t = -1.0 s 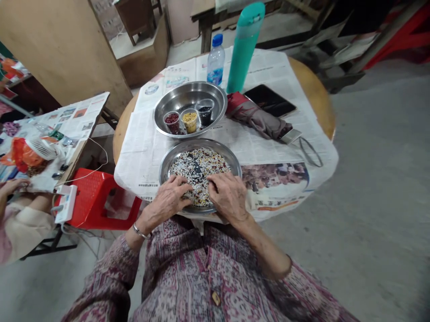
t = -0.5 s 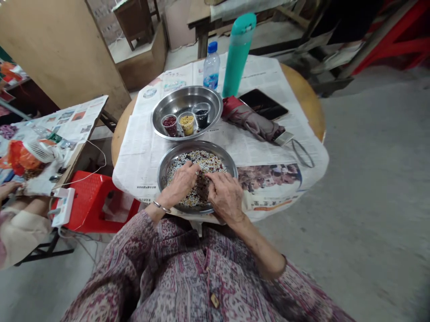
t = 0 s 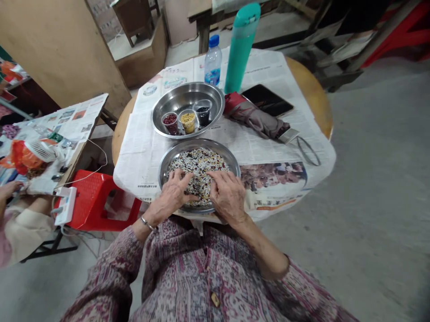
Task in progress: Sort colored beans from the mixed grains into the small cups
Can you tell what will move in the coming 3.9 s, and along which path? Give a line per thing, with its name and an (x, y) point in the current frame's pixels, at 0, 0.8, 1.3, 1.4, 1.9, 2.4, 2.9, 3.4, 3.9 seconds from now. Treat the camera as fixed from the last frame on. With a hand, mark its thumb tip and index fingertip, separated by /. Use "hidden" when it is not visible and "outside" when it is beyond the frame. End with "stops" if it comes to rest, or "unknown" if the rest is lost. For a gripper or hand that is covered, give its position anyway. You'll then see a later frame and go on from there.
left hand: (195, 194)/(195, 178) (205, 181)/(208, 168) (183, 182)/(186, 180) (192, 195)/(192, 183) (200, 171)/(208, 166) (199, 197)/(204, 187) (193, 177)/(191, 167) (201, 177)/(206, 180) (196, 183)/(203, 185)

